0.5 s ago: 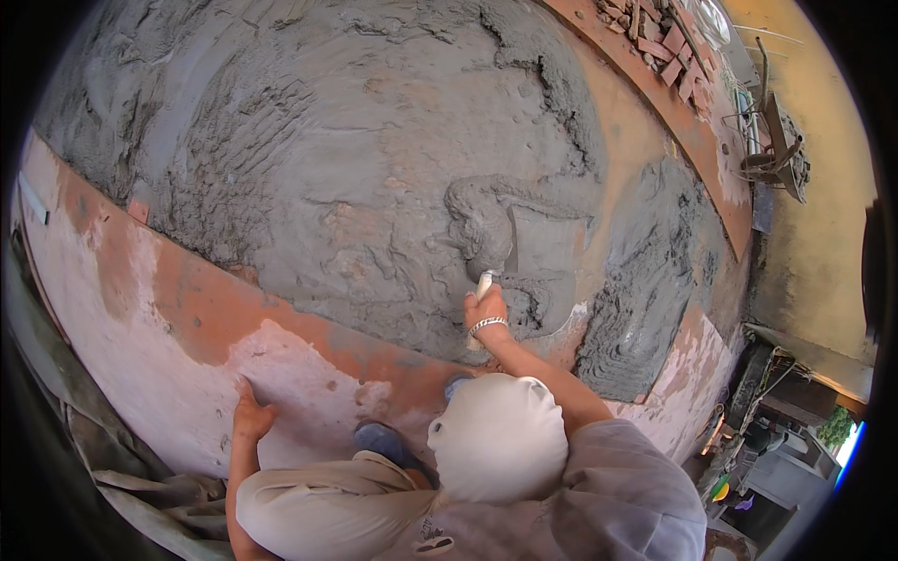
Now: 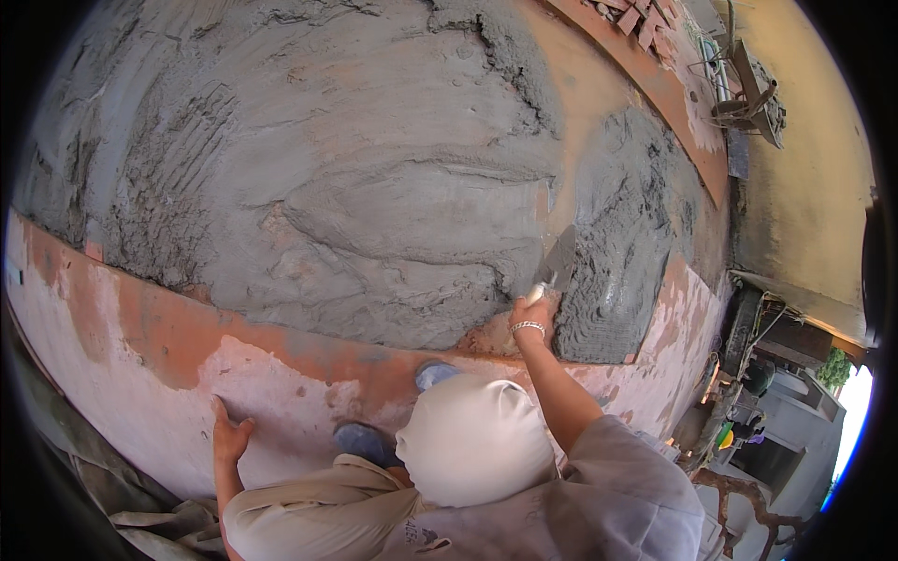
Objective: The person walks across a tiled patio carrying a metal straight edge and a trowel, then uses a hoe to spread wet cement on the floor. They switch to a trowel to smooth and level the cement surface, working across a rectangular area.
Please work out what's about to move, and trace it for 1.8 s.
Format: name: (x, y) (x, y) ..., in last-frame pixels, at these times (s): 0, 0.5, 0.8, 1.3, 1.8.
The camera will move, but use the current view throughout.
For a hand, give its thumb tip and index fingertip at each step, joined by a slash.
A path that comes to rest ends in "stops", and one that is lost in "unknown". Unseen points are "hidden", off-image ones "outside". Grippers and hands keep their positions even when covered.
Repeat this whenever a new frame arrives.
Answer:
metal trowel with pale handle: (553, 269) (490, 290) (403, 262) (235, 250) (129, 232)
right hand: (517, 297)/(533, 300) (457, 313)/(471, 312) (391, 308)/(408, 293) (269, 285)/(270, 258) (167, 223)/(167, 210)

